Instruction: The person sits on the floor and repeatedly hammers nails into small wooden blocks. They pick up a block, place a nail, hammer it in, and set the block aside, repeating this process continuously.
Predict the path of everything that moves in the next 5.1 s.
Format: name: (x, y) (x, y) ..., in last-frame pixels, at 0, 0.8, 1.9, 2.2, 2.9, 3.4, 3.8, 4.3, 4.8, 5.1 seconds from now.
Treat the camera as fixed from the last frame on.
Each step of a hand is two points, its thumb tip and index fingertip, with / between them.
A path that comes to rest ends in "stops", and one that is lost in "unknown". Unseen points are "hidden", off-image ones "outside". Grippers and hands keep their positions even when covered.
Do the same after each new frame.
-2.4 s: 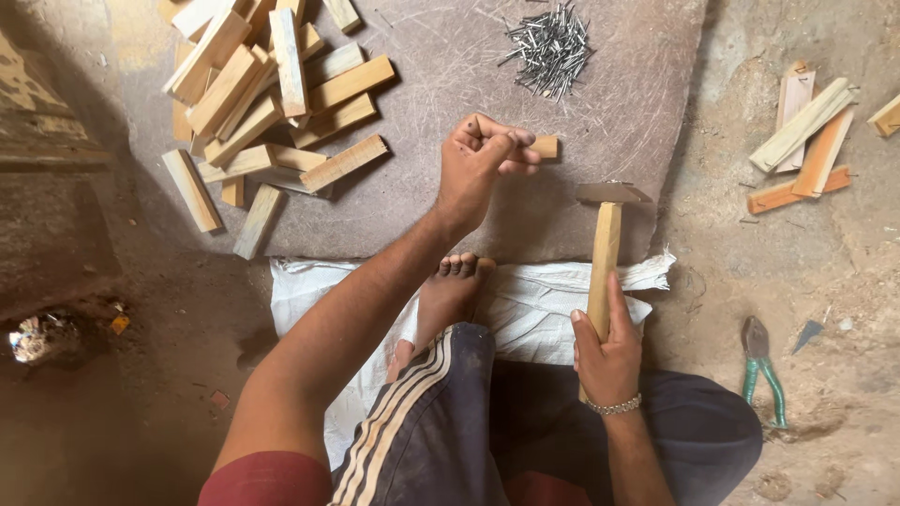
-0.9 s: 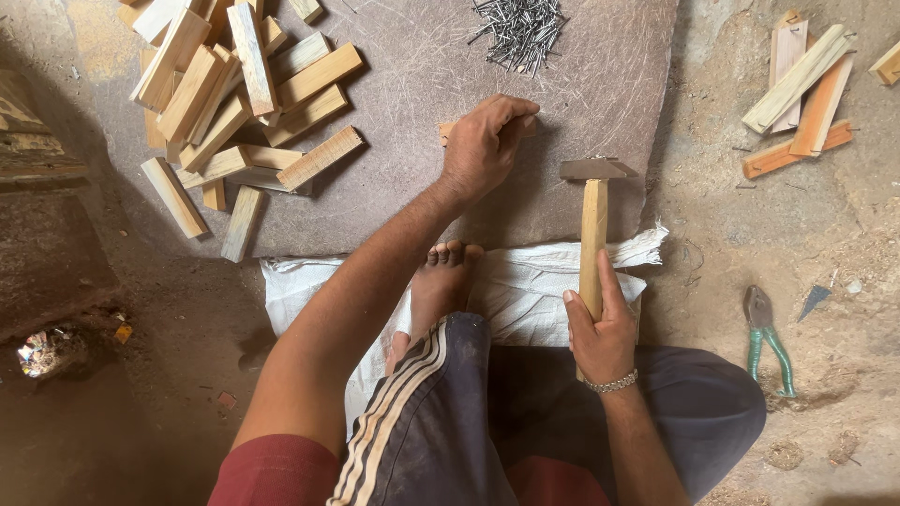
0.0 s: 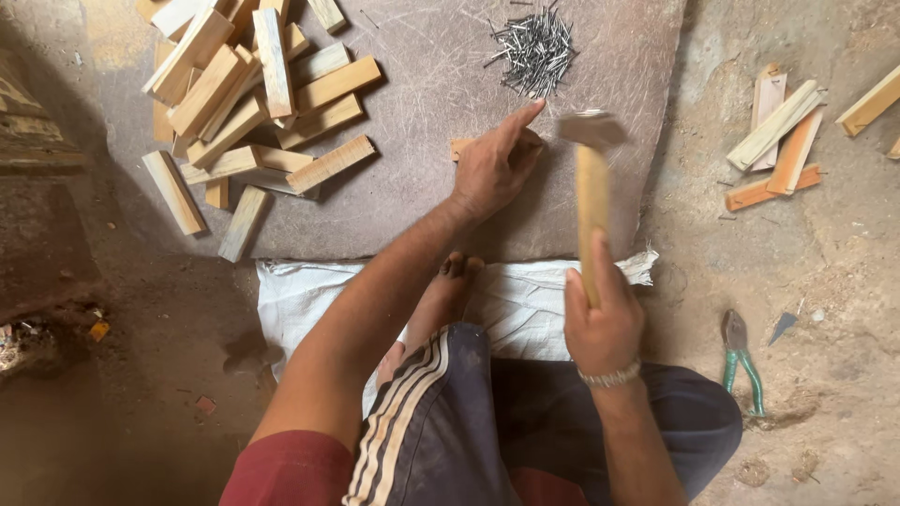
wooden-handled hammer: (593, 208) (597, 240) (605, 246) (599, 245) (600, 245) (603, 234) (569, 217) (598, 252) (595, 250) (592, 244)
orange-brown wooden block: (496, 149) (490, 151) (738, 124) (831, 114) stops
pale pinkish wooden block: (330, 163) (330, 163) (350, 154) (501, 157) (499, 152) (499, 152) (499, 152) (496, 148) (490, 147) (489, 152)
left hand: (538, 153)/(537, 99) (516, 162)/(529, 103) (371, 168)/(364, 155) (497, 164)/(498, 153) (483, 48)/(479, 50) (484, 75)/(482, 75) (496, 156)/(503, 148) (530, 139)/(535, 127) (526, 137)/(532, 130) (531, 143)/(536, 134)
right hand: (566, 270)/(601, 227) (569, 300)/(606, 262) (573, 299)/(613, 257) (572, 299)/(611, 257) (571, 297)/(610, 255) (574, 286)/(612, 247) (547, 275)/(580, 231) (568, 305)/(606, 261) (567, 304)/(605, 260) (569, 296)/(604, 255)

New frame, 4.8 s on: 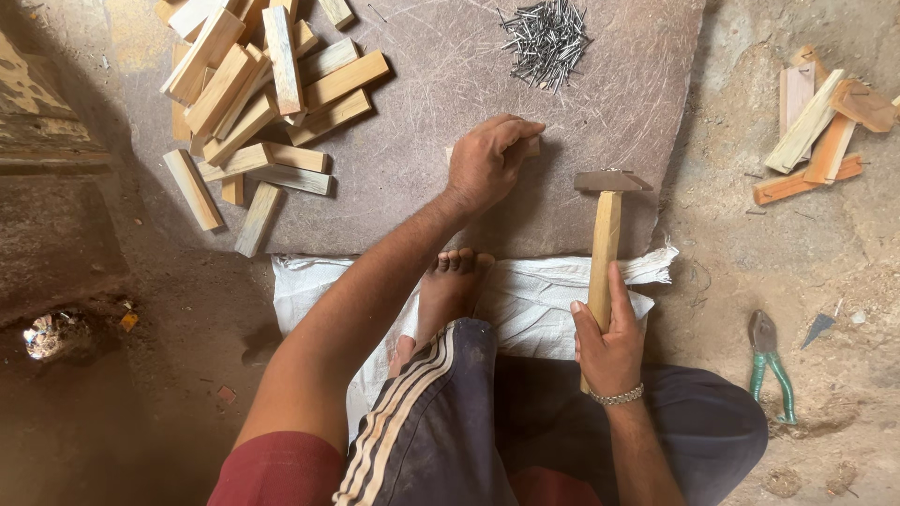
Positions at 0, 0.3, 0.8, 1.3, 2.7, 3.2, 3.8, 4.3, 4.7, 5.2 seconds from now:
wooden-handled hammer: (603, 252) (598, 246) (579, 200) (569, 195) (618, 249) (575, 209) (610, 258) (603, 257) stops
left hand: (532, 138)/(538, 131) (537, 144)/(542, 135) (535, 154)/(524, 87) (526, 160)/(524, 87) (509, 74)/(501, 80) (471, 103)/(467, 111) (526, 138)/(536, 132) (538, 103)/(530, 96) (528, 91)/(519, 91) (517, 75)/(510, 76)
right hand: (574, 307)/(613, 262) (574, 299)/(610, 258) (569, 273)/(595, 227) (556, 265)/(580, 221) (586, 302)/(627, 269) (553, 266)/(586, 225) (578, 314)/(617, 270) (573, 309)/(613, 266) stops

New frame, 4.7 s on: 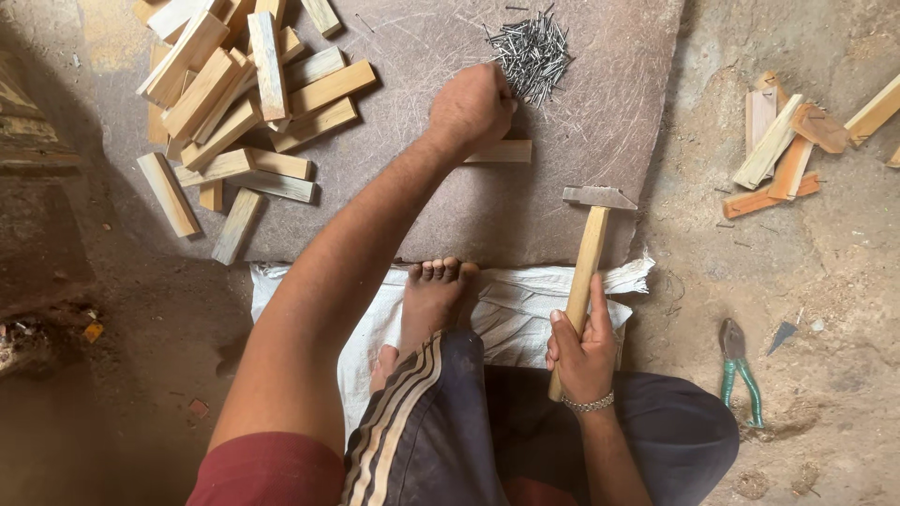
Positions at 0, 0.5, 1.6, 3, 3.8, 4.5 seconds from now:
wooden-handled hammer: (585, 264) (582, 263) (588, 261) (569, 222) (563, 286) (573, 262)
pale pinkish wooden block: (491, 150) (491, 150) (488, 154) (484, 160) (685, 214) (766, 185)
left hand: (510, 101)/(501, 101) (499, 86)/(492, 86) (524, 149)/(527, 141) (510, 179)/(515, 106) (664, 213)/(658, 145) (301, 200)/(305, 184)
right hand: (555, 315)/(596, 274) (553, 315)/(593, 274) (557, 315)/(599, 274) (548, 285)/(573, 255) (541, 329)/(573, 285) (553, 310)/(584, 264)

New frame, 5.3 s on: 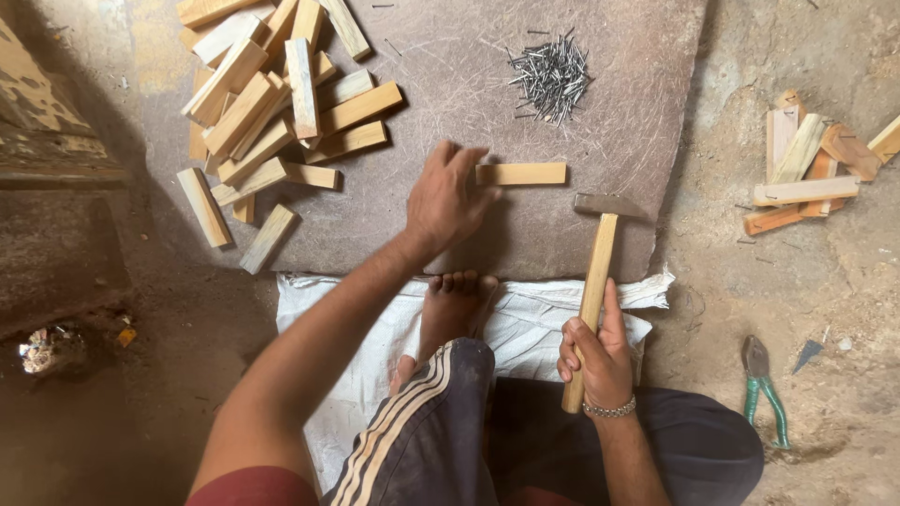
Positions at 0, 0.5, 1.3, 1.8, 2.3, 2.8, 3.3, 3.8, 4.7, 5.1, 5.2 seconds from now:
wooden-handled hammer: (596, 273) (598, 272) (581, 245) (606, 283) (604, 278) (602, 275) (582, 229) (578, 230) (622, 269) stops
grey and tan wooden block: (520, 174) (520, 174) (520, 174) (505, 178) (503, 174) (503, 171) (502, 168) (508, 170) (508, 166) (514, 160) (514, 160)
left hand: (493, 195)/(479, 158) (527, 112)/(516, 104) (501, 159)/(502, 158) (544, 184)/(548, 181) (539, 168)/(549, 159) (547, 174)/(554, 163) (544, 177)/(543, 122) (532, 182)/(547, 121) (505, 174)/(503, 157) (521, 106)/(512, 104) (524, 105)/(511, 103)
right hand: (576, 322)/(607, 277) (575, 322)/(610, 279) (554, 305)/(593, 267) (574, 337)/(614, 294) (573, 334)/(615, 290) (569, 329)/(610, 288) (564, 297)/(592, 252) (558, 296)/(587, 261) (583, 321)/(627, 284) stops

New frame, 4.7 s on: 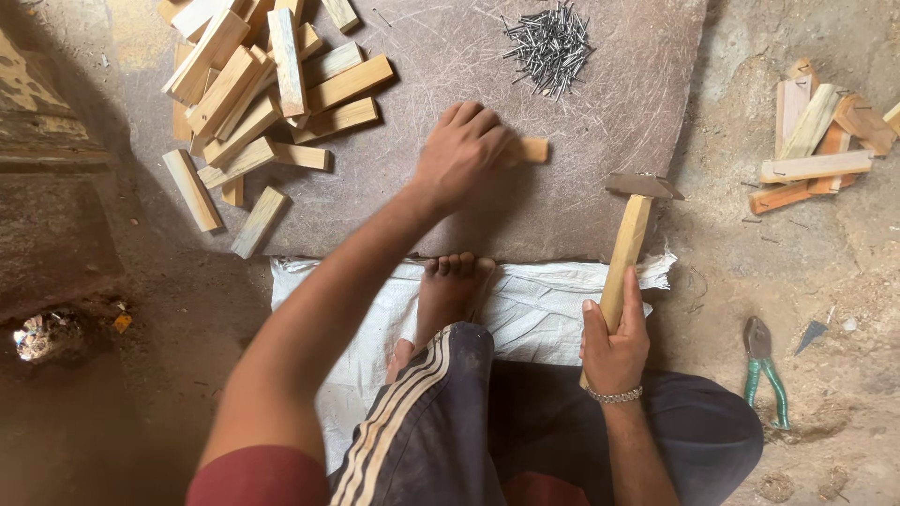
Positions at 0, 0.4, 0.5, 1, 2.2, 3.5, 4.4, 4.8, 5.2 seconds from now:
wooden-handled hammer: (624, 253) (623, 255) (622, 255) (575, 210) (606, 257) (587, 192) (589, 257) (587, 255) (592, 248)
grey and tan wooden block: (506, 149) (513, 142) (513, 142) (513, 142) (500, 141) (478, 136) (676, 159) (824, 176) (824, 176)
yellowish wooden block: (335, 121) (335, 121) (335, 121) (335, 121) (335, 121) (335, 121) (335, 121) (358, 114) (487, 143)
left hand: (504, 156)/(501, 139) (520, 86)/(510, 84) (522, 85)/(509, 83) (516, 151)/(521, 142) (537, 131)/(542, 123) (521, 148)/(521, 76) (439, 149)/(445, 128) (369, 120)/(375, 115) (478, 126)/(497, 114)
right hand: (586, 307)/(630, 268) (586, 308)/(631, 270) (585, 309)/(628, 272) (557, 272)/(586, 227) (573, 316)/(613, 277) (557, 265)/(591, 228) (558, 306)/(598, 265) stops

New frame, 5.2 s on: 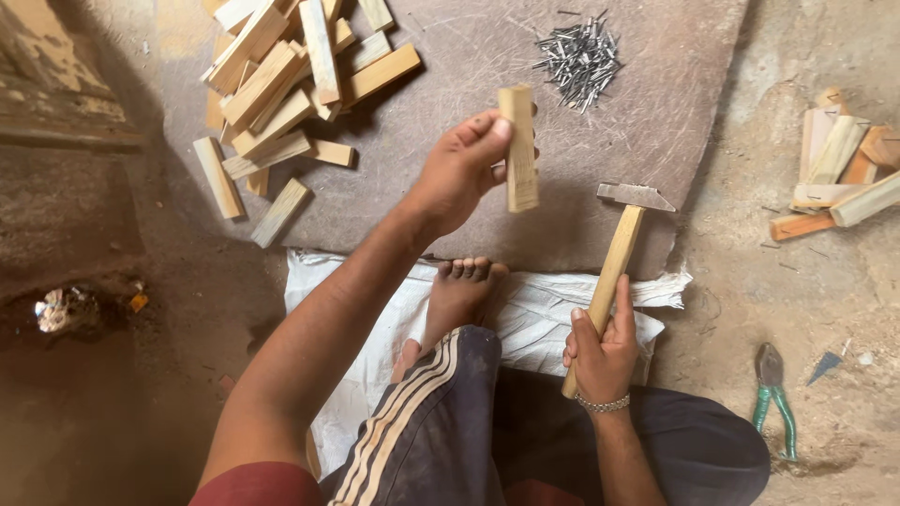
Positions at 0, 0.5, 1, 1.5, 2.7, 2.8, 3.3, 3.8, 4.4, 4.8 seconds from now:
wooden-handled hammer: (615, 261) (623, 265) (621, 267) (593, 232) (619, 268) (619, 267) (628, 232) (675, 237) (629, 278) (626, 277)
yellowish wooden block: (519, 148) (533, 165) (533, 165) (533, 165) (524, 163) (524, 162) (520, 161) (522, 160) (538, 161) (522, 173)
left hand: (512, 131)/(532, 121) (536, 126)/(538, 108) (528, 67)/(529, 70) (533, 116)/(536, 111) (564, 156)/(574, 150) (565, 156)/(574, 150) (560, 164)/(562, 107) (558, 173)/(556, 92) (540, 140)/(526, 113) (517, 180)/(514, 147)
right hand: (578, 313)/(623, 275) (580, 314)/(627, 279) (580, 314)/(628, 279) (563, 288)/(601, 251) (582, 321)/(625, 283) (581, 320)/(625, 283) (587, 303)/(628, 268) (600, 294)/(651, 274) (597, 329)/(635, 295) (593, 324)/(633, 290)

